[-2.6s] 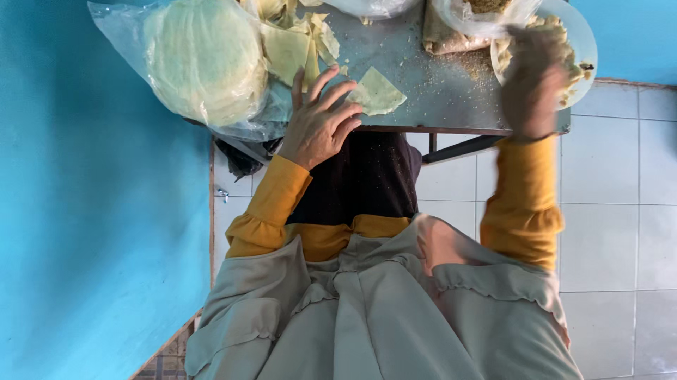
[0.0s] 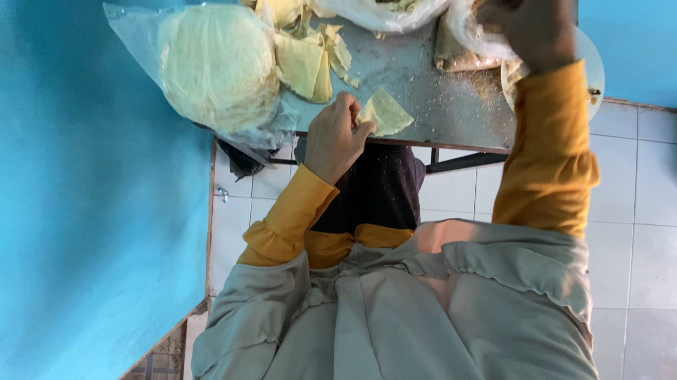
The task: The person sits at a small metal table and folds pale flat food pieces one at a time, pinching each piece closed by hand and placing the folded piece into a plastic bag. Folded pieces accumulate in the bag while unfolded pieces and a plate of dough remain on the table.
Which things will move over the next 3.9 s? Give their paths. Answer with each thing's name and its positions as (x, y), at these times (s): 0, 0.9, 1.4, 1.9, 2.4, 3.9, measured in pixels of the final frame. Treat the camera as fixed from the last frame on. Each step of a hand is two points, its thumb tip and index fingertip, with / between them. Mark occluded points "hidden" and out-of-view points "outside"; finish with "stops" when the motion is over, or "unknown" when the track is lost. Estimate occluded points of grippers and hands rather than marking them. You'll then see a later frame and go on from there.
left hand: (370, 123)/(353, 111) (369, 132)/(371, 118) (370, 143)/(380, 125) (367, 130)/(376, 124) (376, 130)/(379, 118) (375, 112)/(378, 103)

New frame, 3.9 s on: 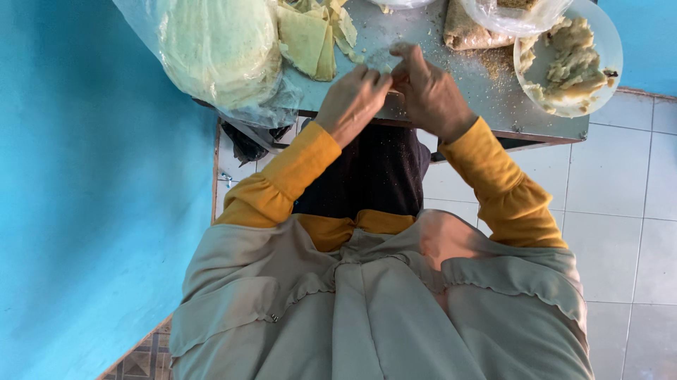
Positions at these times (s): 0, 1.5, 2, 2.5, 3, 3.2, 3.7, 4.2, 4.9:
pale triangular pastry wrapper: hidden hidden (311, 41) (374, 55) (390, 21) (390, 41) (391, 88) stops
small stack of yellow wrapper pieces: (307, 43) (309, 43) (312, 59) (366, 77) (365, 80) (306, 31) (299, 51) stops
left hand: (379, 87)/(382, 77) (268, 42)/(273, 10) (282, 41)/(279, 18) (377, 79)/(344, 30) (352, 67)/(347, 43) (323, 40)/(287, 10) (346, 58)/(343, 27) (376, 121)/(372, 99) (375, 123)/(376, 97)
right hand: (393, 77)/(397, 49) (408, 4)/outside (334, 22)/outside (397, 49)/(397, 18) (429, 10)/outside (443, 0)/outside (436, 98)/(418, 63) (570, 53)/(570, 13) (577, 50)/(556, 50)

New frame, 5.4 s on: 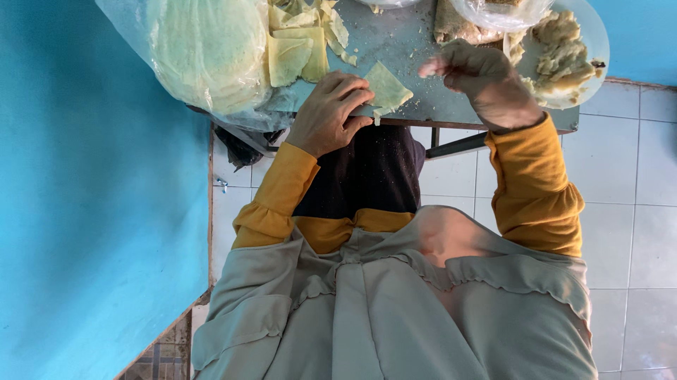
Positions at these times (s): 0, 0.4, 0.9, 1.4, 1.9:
left hand: (371, 122)/(369, 96) (370, 121)/(369, 97) (370, 107)/(369, 98) (365, 94)/(356, 81) (363, 77)/(359, 67)
right hand: (445, 82)/(428, 72) (418, 80)/(383, 65) (412, 92)/(390, 79) (402, 81)/(377, 64) outside

